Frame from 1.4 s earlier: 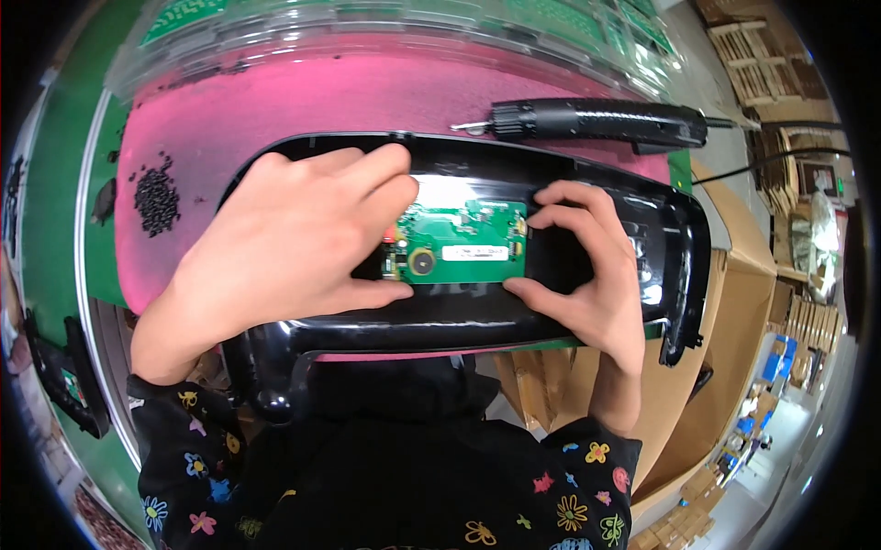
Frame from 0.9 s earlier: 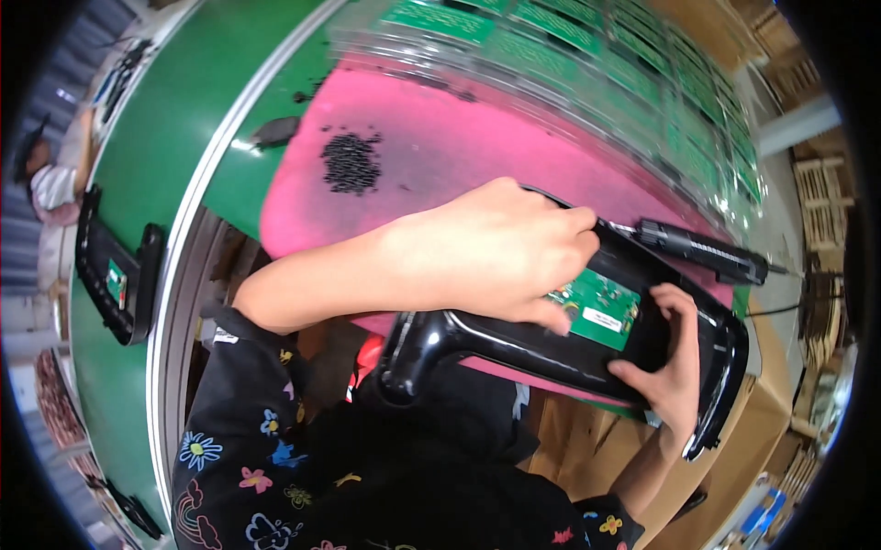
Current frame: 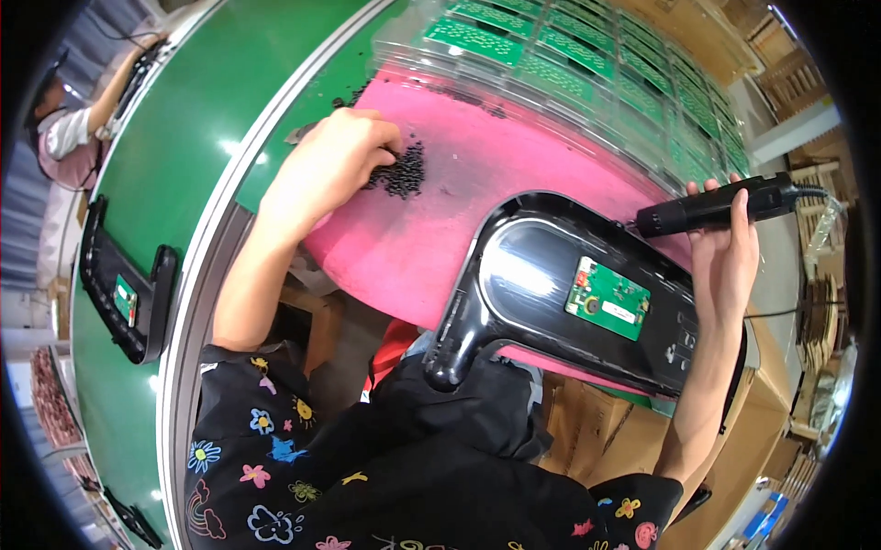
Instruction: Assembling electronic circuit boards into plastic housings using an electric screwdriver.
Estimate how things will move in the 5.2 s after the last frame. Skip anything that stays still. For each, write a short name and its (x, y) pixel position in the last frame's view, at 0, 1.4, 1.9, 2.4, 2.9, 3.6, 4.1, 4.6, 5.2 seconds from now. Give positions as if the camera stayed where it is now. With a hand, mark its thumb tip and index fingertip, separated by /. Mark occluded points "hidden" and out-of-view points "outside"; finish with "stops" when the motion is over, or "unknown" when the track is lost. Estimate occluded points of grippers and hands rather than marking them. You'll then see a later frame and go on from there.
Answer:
black electric screwdriver: (716, 206) (748, 314) (740, 311) (756, 322) (753, 309) (746, 318) (734, 338) stops
bunch of small black screws: (391, 157) (629, 256) (621, 257) (679, 290) (670, 283) (650, 307) (635, 322) (632, 319) (631, 315)
left hand: (387, 155)/(392, 143) (608, 266)/(608, 250) (605, 264)/(611, 240) (584, 298)/(591, 286) (562, 296)/(582, 290) (571, 296)/(577, 287) (610, 311)/(612, 295) (594, 314)/(599, 296) (593, 309)/(595, 290)
right hand: (749, 198)/(734, 179) (802, 375)/(820, 317) (789, 377)/(816, 310) (806, 344)/(782, 279) (790, 312)/(762, 265) (801, 342)/(781, 291) (808, 366)/(800, 328) (801, 394)/(799, 347) (787, 414)/(794, 360)

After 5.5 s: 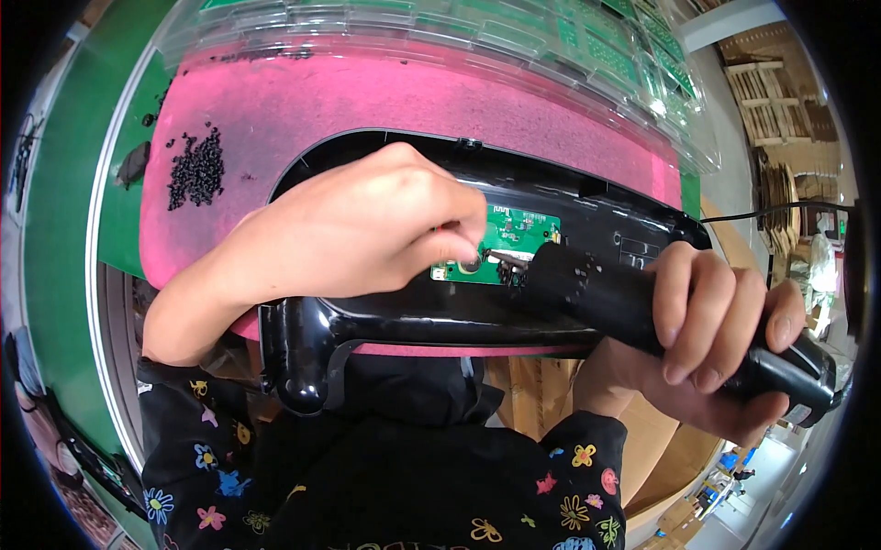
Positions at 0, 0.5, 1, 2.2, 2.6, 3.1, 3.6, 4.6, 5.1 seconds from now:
black electric screwdriver: (674, 319) (636, 272) (621, 241) (614, 190) (661, 245) (680, 263) (664, 274) (593, 333) (673, 312)
bunch of small black screws: (511, 275) (456, 236) (426, 230) hidden (473, 229) (509, 250) (489, 249) (490, 255) (491, 257)
left hand: (463, 252)/(458, 234) (466, 177)/(442, 161) (447, 180)/(439, 168) (446, 190)/(437, 175) (442, 231)/(439, 202) (470, 253)/(463, 220) (461, 252)/(462, 216) (472, 230)/(461, 199) (471, 258)/(472, 222)
right hand: (761, 429)/(778, 336) (736, 365)/(719, 243) (746, 282)/(681, 142) (678, 191)/(579, 86) (810, 315)/(773, 205) (823, 324)/(803, 241) (809, 360)/(799, 255) (639, 497)/(637, 314) (774, 449)/(792, 332)

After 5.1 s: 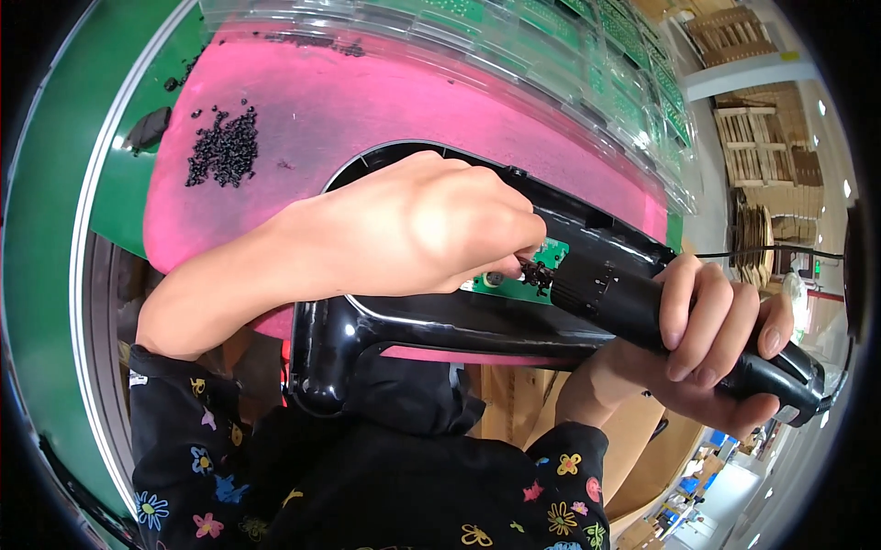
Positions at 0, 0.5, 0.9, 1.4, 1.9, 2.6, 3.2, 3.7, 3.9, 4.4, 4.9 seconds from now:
black plastic housing: (509, 272) (509, 272) (509, 272) (509, 272) (509, 272) (509, 272) (509, 272) (509, 272) (514, 284) (561, 319) (41, 145)
green circuit board: (523, 269) (523, 269) (523, 269) (523, 269) (523, 269) (523, 269) (523, 269) (523, 269) (525, 275) (581, 320) hidden
black electric screwdriver: (681, 330) (684, 321) (667, 315) (651, 344) (652, 337) (678, 349) (689, 337) (695, 313) (680, 261) (667, 204) (667, 204)
bunch of small black screws: (537, 276) (549, 277) (525, 294) hidden hidden hidden hidden hidden hidden hidden hidden
left hand: (504, 275)/(511, 243) (506, 277)/(523, 246) (523, 196)/(535, 180) (531, 211)/(524, 201) (493, 254)/(486, 234) (501, 281)/(518, 253) (509, 181)/(502, 134) (469, 160)/(492, 127) (455, 196)/(469, 163) (397, 174)/(459, 144) unknown
right hand: (760, 429)/(769, 345) (769, 409)/(775, 321) (752, 390)/(732, 292) (631, 469)/(642, 325) (667, 444)/(680, 317) (748, 442)/(774, 349) (730, 407)/(731, 310) (742, 355)/(708, 274) (751, 233)/(722, 211) (744, 385)/(754, 378) (625, 383)/(622, 383)

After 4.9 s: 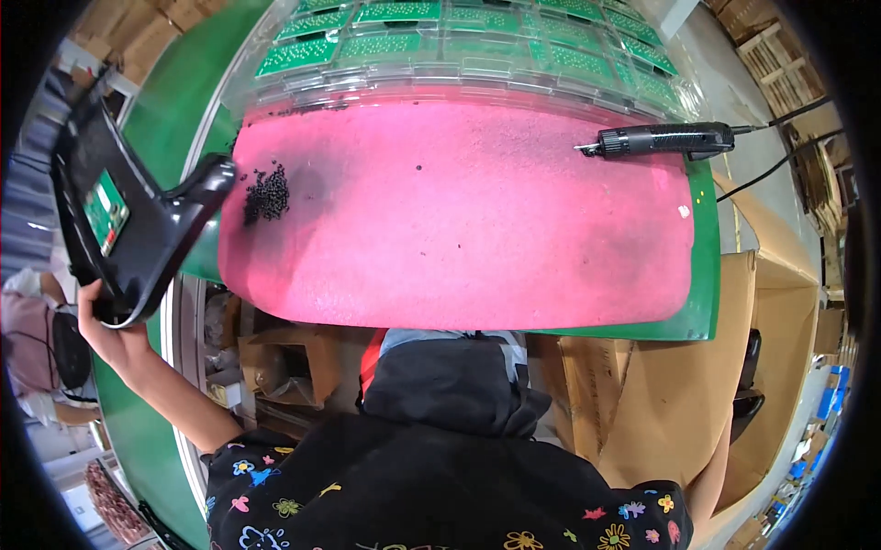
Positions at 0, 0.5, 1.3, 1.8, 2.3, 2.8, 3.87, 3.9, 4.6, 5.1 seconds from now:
black plastic housing: (121, 213) (129, 215) (130, 277) stops
green circuit board: (106, 210) (132, 223) (131, 289) stops
black plastic housing: hidden hidden hidden (749, 412) (811, 440) (561, 275) (512, 244) stops
green circuit board: hidden hidden hidden hidden hidden hidden (566, 51) (539, 66) (501, 280) (508, 224)
left hand: (93, 281)/(97, 264) (115, 225)/(112, 216) (567, 125)/(573, 114) (488, 173)/(499, 161) (585, 449)/(658, 398) (402, 318)/(450, 290) (434, 130)/(447, 69) (433, 129)/(446, 59) (433, 290)/(477, 215) (447, 261)/(473, 189)
right hand: (712, 365)/(710, 365) (680, 365)/(675, 363) (711, 408)/(698, 403) (731, 399)/(726, 404) unknown

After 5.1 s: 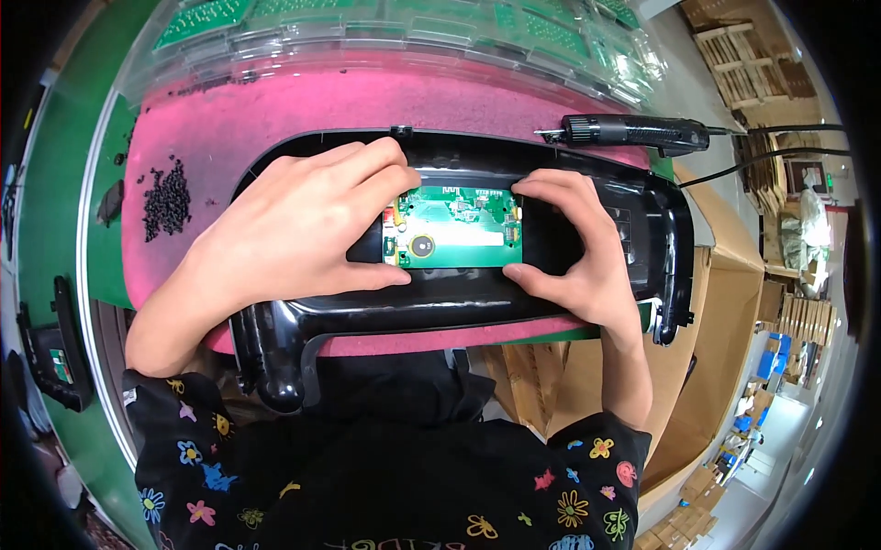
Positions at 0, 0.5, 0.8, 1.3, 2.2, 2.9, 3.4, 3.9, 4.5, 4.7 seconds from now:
black electric screwdriver: (633, 132) (633, 132) (633, 132) (633, 132) (635, 153) (631, 222) (641, 243) (624, 265) (632, 277) (629, 277)
left hand: (379, 269)/(409, 184) (376, 269)/(406, 188) (375, 267)/(402, 183) (403, 277)/(420, 174) (420, 258)/(430, 167) (391, 196)/(402, 190) (414, 227)/(408, 209) (408, 267)/(394, 223) (406, 254)/(398, 223) (398, 251)/(398, 227)
right hand: (517, 272)/(524, 195) (515, 268)/(516, 193) (514, 266)/(515, 191) (681, 155)/(705, 123) (801, 168)/(737, 67) (800, 253)/(759, 159) (797, 326)/(780, 225) (777, 369)/(774, 246) (770, 397)/(780, 274) (767, 396)/(776, 277)

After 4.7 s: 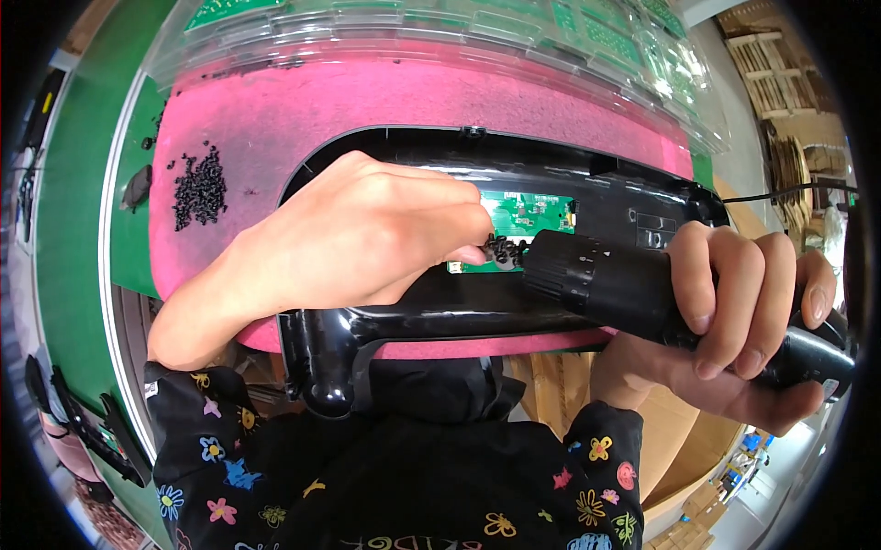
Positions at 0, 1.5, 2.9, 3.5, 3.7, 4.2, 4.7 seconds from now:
black electric screwdriver: (681, 300) (717, 208) (694, 281) (674, 284) (669, 266) (657, 194) (655, 174)
left hand: (451, 255)/(454, 230) (448, 276)/(467, 241) (462, 241)/(480, 227) (458, 217)/(475, 199) (465, 178)/(459, 165) (452, 167)/(444, 151) (451, 173)/(448, 152)
right hand: (791, 426)/(812, 317) (798, 219)/(722, 131) (812, 379)/(817, 288) (771, 432)/(799, 295) (764, 419)/(772, 241) (776, 258)/(653, 115) (668, 242)/(519, 68)

